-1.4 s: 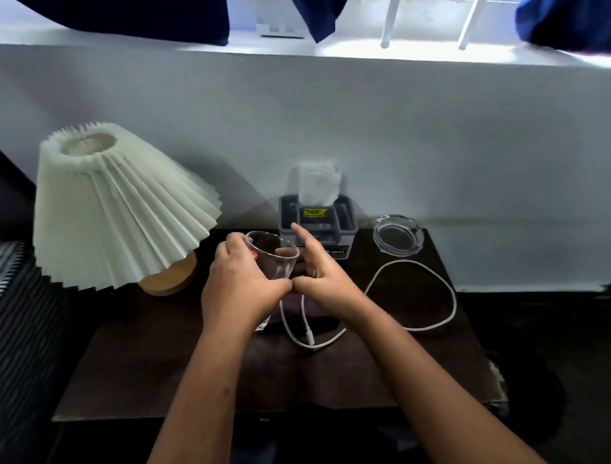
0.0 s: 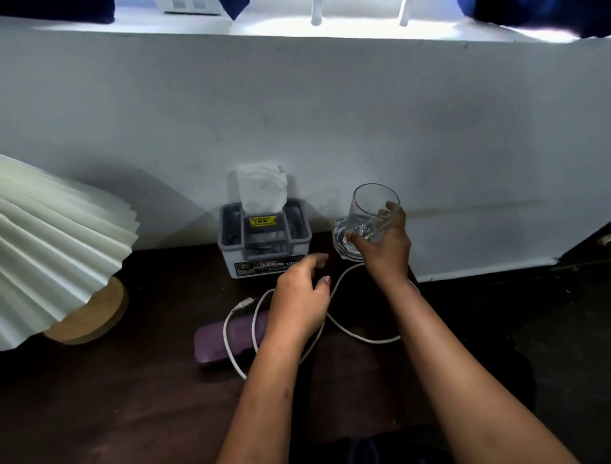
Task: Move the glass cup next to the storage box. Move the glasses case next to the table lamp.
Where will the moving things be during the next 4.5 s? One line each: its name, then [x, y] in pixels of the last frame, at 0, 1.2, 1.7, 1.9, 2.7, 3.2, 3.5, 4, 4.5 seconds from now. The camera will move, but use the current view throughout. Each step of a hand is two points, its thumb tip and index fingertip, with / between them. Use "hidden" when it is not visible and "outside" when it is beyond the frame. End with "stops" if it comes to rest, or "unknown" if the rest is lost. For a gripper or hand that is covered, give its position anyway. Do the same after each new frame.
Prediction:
purple glasses case: [237, 337] hidden [255, 343] [263, 336] [247, 292] [227, 284] [196, 288] [150, 289] [128, 288]
white data cable: [330, 311] [330, 311] [331, 317] [328, 318] [349, 306] [338, 298] [334, 300] stops
left hand: [326, 275]/[328, 253] [262, 297]/[261, 288] [274, 337]/[267, 286] [277, 343]/[264, 281] [248, 265]/[255, 265] [221, 228]/[235, 249] [192, 245]/[192, 258] [163, 289]/[162, 285] [161, 290]/[149, 281]
right hand: [348, 234]/[384, 204] [252, 343]/[266, 286] [331, 289]/[330, 271] [311, 294]/[317, 262] [270, 299]/[293, 243] [223, 312]/[251, 252] [199, 318]/[215, 251] [171, 301]/[165, 278] [165, 318]/[167, 267]

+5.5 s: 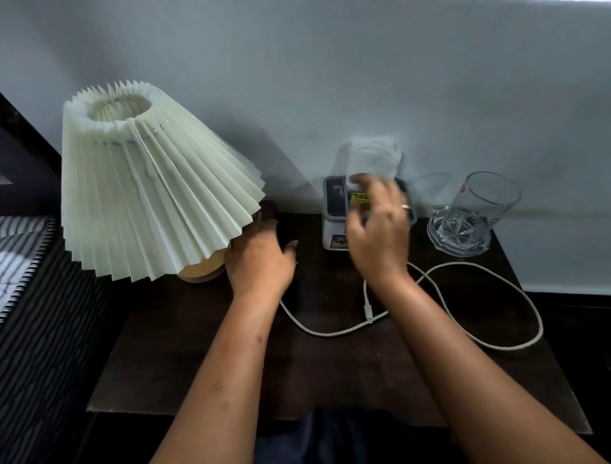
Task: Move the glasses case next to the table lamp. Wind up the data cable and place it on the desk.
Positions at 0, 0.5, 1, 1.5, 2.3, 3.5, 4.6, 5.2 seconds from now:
grey storage box with tissues: [361, 212] [349, 212] [327, 213] stops
white data cable: [428, 284] [428, 284] [428, 284] [428, 284] [431, 284] [391, 267] [336, 237] [374, 273]
left hand: [292, 237]/[273, 217] [328, 245]/[315, 204] [302, 238]/[294, 208] [279, 244]/[276, 214] [351, 285]/[351, 302] [390, 265]/[412, 268] [358, 225]/[352, 179] [408, 257]/[443, 277]
right hand: [358, 201]/[356, 176] [374, 209]/[394, 198] [350, 210]/[373, 196] [363, 221]/[375, 214] [386, 288]/[396, 293] [415, 273]/[423, 268] [388, 277]/[407, 275] [431, 238]/[435, 245]

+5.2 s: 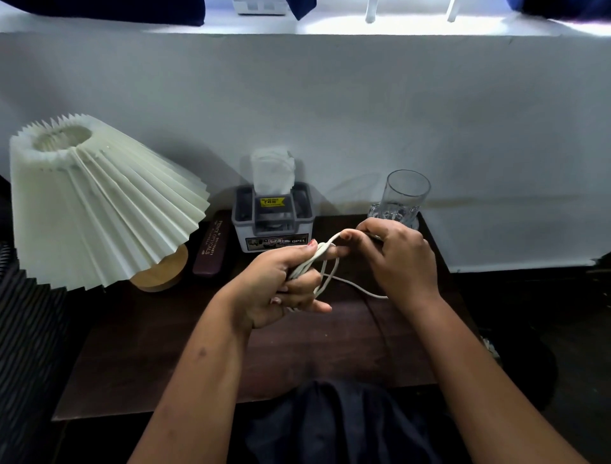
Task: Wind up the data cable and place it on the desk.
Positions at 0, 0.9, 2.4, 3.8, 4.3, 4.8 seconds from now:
white data cable: [319, 265] [249, 225] [307, 254] [300, 262] [304, 262] [317, 261]
left hand: [321, 243]/[354, 257] [247, 203]/[232, 178] [291, 223]/[293, 242] [274, 216]/[289, 238] [272, 212]/[286, 236] [291, 218]/[301, 243]
right hand: [347, 227]/[356, 233] [286, 292]/[283, 297] [337, 210]/[294, 241] [295, 243]/[294, 231] [330, 206]/[294, 230] [367, 207]/[320, 228]

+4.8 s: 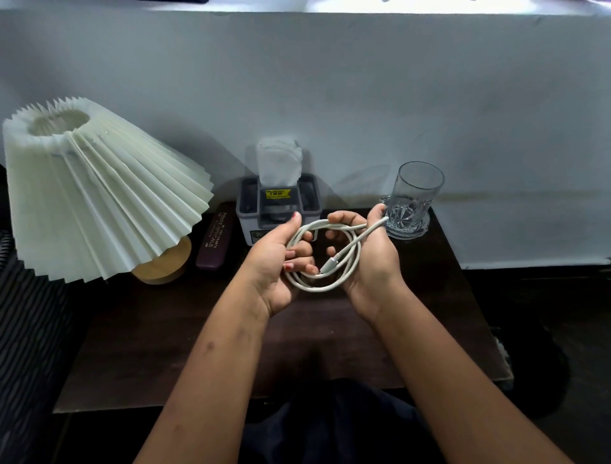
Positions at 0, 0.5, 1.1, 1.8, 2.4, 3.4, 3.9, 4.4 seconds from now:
white data cable: [324, 255] [313, 258] [329, 248] [348, 251] [320, 243] [334, 249] [320, 265] [303, 253]
left hand: [298, 210]/[308, 236] [300, 213]/[310, 239] [306, 206]/[322, 237] [331, 214]/[341, 232] [293, 206]/[306, 221] [309, 208]/[318, 229] [301, 222]/[305, 244] [282, 229]/[287, 240]
right hand: [378, 199]/[329, 221] [364, 225]/[353, 232] [352, 225]/[347, 229] [395, 196]/[376, 216] [341, 243]/[308, 223] [324, 239]/[317, 226] [366, 222]/[365, 217] [429, 202]/[422, 204]

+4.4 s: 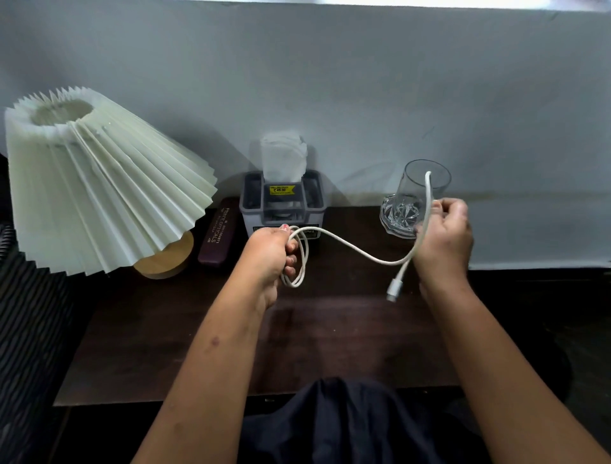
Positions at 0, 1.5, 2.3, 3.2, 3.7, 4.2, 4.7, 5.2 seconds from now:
white data cable: [307, 251] [285, 219] [325, 250] [314, 270] [320, 278] [317, 276] [318, 261] [335, 251]
left hand: [286, 226]/[291, 237] [274, 190]/[288, 180] [325, 226]/[352, 246] [319, 259]/[324, 278] [324, 252]/[346, 278] [311, 210]/[305, 259] [295, 201]/[304, 241] [321, 209]/[337, 235]
right hand: [436, 201]/[429, 203] [298, 265]/[309, 284] [367, 217]/[360, 220] [313, 263]/[309, 263] [328, 237]/[319, 238] [318, 258]/[313, 251] [310, 249]/[309, 225] [338, 220]/[337, 208]

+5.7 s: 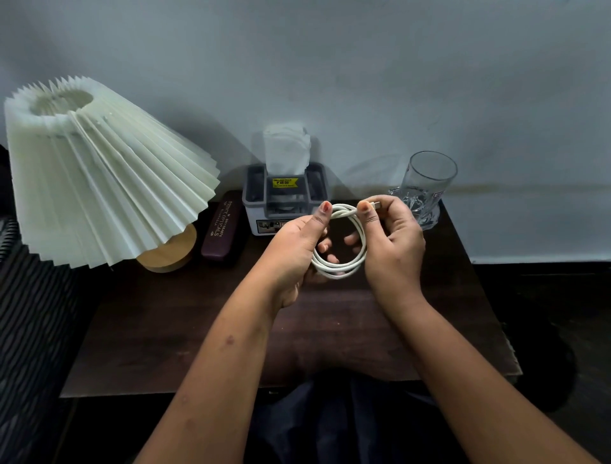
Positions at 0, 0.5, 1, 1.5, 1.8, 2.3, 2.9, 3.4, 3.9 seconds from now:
white data cable: [339, 240] [325, 238] [338, 233] [356, 226] [353, 226] [357, 213] stops
left hand: [330, 199]/[335, 231] [304, 207]/[319, 228] [320, 229]/[334, 228] [368, 243]/[337, 229] [359, 254]/[333, 230] [358, 258]/[342, 226] [349, 261]/[334, 227] [327, 301]/[312, 254] [292, 400]/[274, 339]
right hand: [363, 199]/[364, 207] [329, 230]/[342, 202] [351, 246]/[361, 242] [374, 240]/[365, 226] [368, 236]/[361, 228] [360, 253]/[352, 236] [355, 258]/[357, 238] [345, 308]/[346, 283] [330, 415]/[337, 361]

